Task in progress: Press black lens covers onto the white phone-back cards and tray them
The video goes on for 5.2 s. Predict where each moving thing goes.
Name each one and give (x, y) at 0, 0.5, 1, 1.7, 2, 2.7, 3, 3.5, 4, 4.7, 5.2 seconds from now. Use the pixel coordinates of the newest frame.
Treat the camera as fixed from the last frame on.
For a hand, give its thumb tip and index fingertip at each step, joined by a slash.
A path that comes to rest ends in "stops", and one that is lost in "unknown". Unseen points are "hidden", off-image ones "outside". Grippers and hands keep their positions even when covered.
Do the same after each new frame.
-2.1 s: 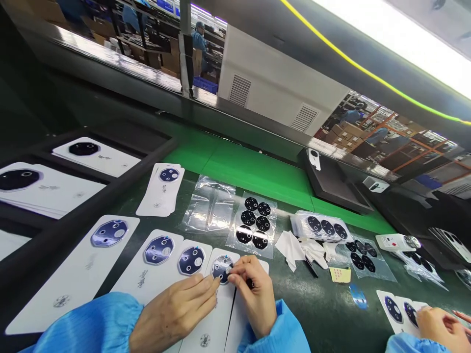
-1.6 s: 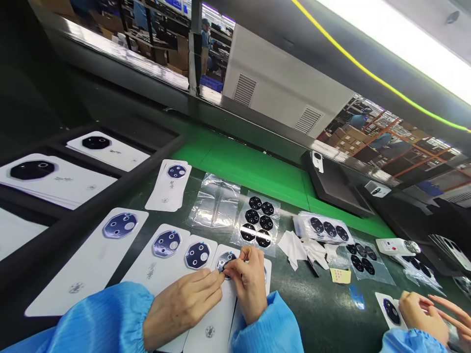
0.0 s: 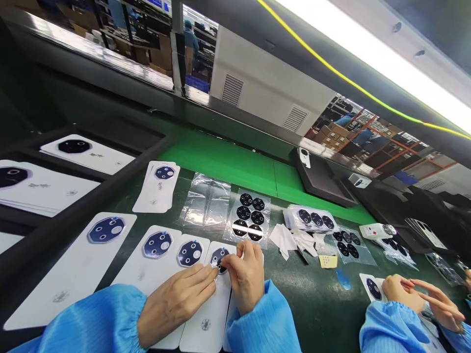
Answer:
small black pick tool: (222, 268) (223, 267) (255, 242) (251, 243) (248, 244) (219, 251) (214, 257) (215, 256) (216, 256) (240, 235) (242, 233)
left hand: (207, 278)/(217, 281) (207, 279)/(216, 282) (209, 271)/(214, 275) (207, 265)/(214, 268) (206, 266)/(214, 268) (206, 265)/(215, 267) (204, 267)/(215, 268) (206, 267)/(215, 269) (206, 267)/(214, 271) (200, 270)/(212, 269) (171, 269)/(187, 268)
right hand: (227, 253)/(221, 263) (229, 249)/(226, 259) (263, 239)/(253, 243) (251, 243)/(251, 245) (248, 246)/(249, 250) (228, 246)/(219, 254) (224, 244)/(216, 251) (224, 244)/(215, 254) (225, 244)/(217, 256) (243, 233)/(236, 235) (243, 231)/(241, 235)

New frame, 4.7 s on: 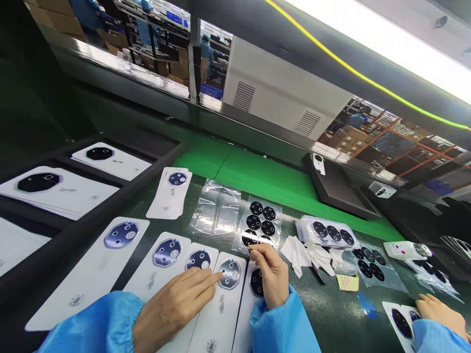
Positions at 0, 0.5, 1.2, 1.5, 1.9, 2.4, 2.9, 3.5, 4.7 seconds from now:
small black pick tool: (249, 250) (251, 248) (244, 254) (205, 263) (192, 269) (192, 269) (197, 266) (229, 251) (226, 256)
left hand: (207, 289)/(219, 287) (177, 287)/(194, 285) (172, 284)/(190, 280) (173, 286)/(191, 283) (170, 286)/(188, 285) (168, 285)/(188, 284) (170, 284)/(188, 283) (173, 282)/(189, 282) (175, 269)/(190, 268)
right hand: (252, 248)/(245, 249) (253, 246)/(250, 249) (244, 251)/(246, 254) (205, 265)/(205, 267) (203, 260)/(192, 268) (206, 259)/(194, 266) (206, 257)/(195, 267) (235, 252)/(228, 252) (228, 254)/(227, 264)

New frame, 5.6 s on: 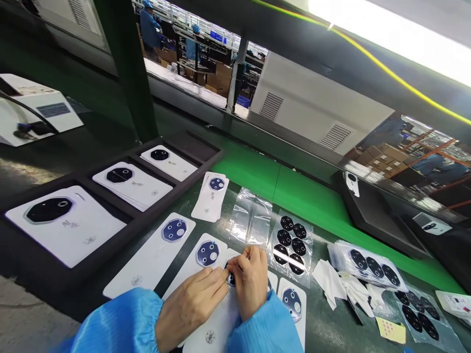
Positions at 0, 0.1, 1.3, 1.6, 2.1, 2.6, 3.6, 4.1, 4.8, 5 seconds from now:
small black pick tool: (227, 268) (228, 269) (266, 253) (275, 268) (268, 264) (261, 260) (212, 260) (203, 259) (207, 255) (203, 258)
left hand: (220, 287)/(229, 285) (220, 287)/(228, 285) (219, 284)/(227, 285) (190, 286)/(203, 290) (182, 277)/(197, 275) (189, 273)/(199, 274) (188, 269)/(199, 273) (182, 268)/(198, 273) stops
right hand: (236, 260)/(227, 265) (236, 258)/(229, 263) (266, 253)/(261, 255) (276, 271)/(270, 266) unknown

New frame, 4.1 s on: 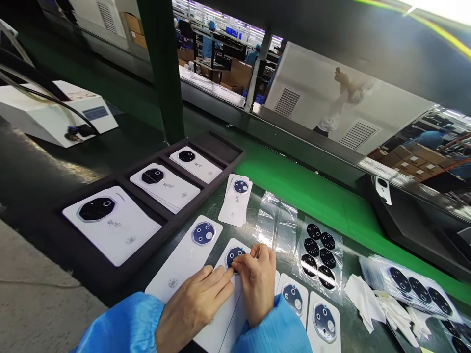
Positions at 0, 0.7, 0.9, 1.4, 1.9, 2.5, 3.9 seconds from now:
small black pick tool: (233, 267) (239, 264) (234, 266) (259, 251) (261, 258) (256, 260) (229, 255)
left hand: (221, 279)/(233, 283) (222, 283)/(233, 284) (222, 282)/(232, 286) (224, 282)/(232, 287) (225, 272)/(231, 275) (226, 270)/(232, 272) (221, 270)/(228, 276)
right hand: (242, 256)/(234, 262) (243, 255)/(237, 261) (242, 257)/(236, 264) (259, 248)/(253, 255) (261, 257)/(260, 256) (256, 257)/(258, 263) (236, 248)/(229, 253)

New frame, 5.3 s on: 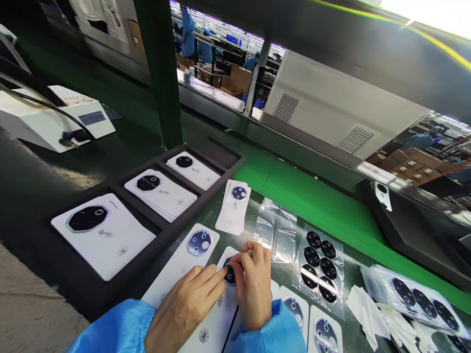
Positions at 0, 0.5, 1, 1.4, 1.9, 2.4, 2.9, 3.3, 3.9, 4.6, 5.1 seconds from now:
small black pick tool: (230, 264) (226, 269) (227, 267) (258, 278) (231, 305) (225, 291) (222, 271) (203, 255) (215, 242) (205, 257) (203, 258)
white phone-back card: (179, 267) (179, 267) (179, 267) (178, 270) (188, 278) stops
left hand: (214, 281)/(224, 288) (213, 280)/(223, 290) (215, 280)/(225, 289) (193, 286)/(209, 279) (183, 311)/(197, 289) (184, 279)/(201, 274) (185, 275)/(201, 274) (182, 274)/(199, 275) (184, 270)/(199, 275) stops
right hand: (239, 258)/(229, 264) (239, 256)/(228, 261) (238, 254)/(228, 264) (265, 273)/(255, 276) (231, 305)/(233, 303) (227, 286)/(225, 290) (224, 264)/(223, 268) (211, 251)/(202, 255) (218, 240)/(210, 244) (212, 245)/(205, 256) (211, 243)/(205, 256)

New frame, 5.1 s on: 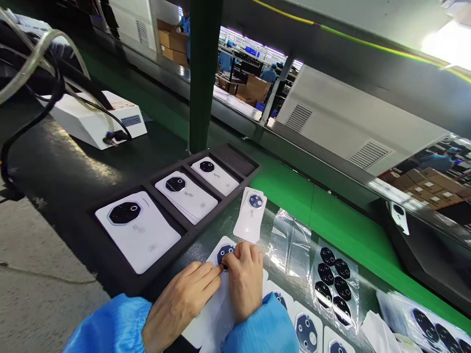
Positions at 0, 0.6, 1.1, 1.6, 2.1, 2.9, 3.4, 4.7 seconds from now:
small black pick tool: (223, 264) (245, 280) (243, 265) (240, 256) (226, 251) (222, 252) (225, 251) hidden
left hand: (212, 274)/(220, 283) (219, 271)/(224, 280) (215, 268)/(221, 272) (215, 266)/(221, 268) (206, 263)/(221, 269) (207, 264)/(221, 271) (211, 266)/(221, 274) (212, 268)/(221, 278)
right hand: (231, 250)/(225, 262) (247, 280)/(239, 282) (242, 262)/(239, 258) (237, 252)/(240, 258) (230, 249)/(225, 252) (229, 243)/(223, 250) (228, 241)/(224, 250) (261, 215)/(262, 209)

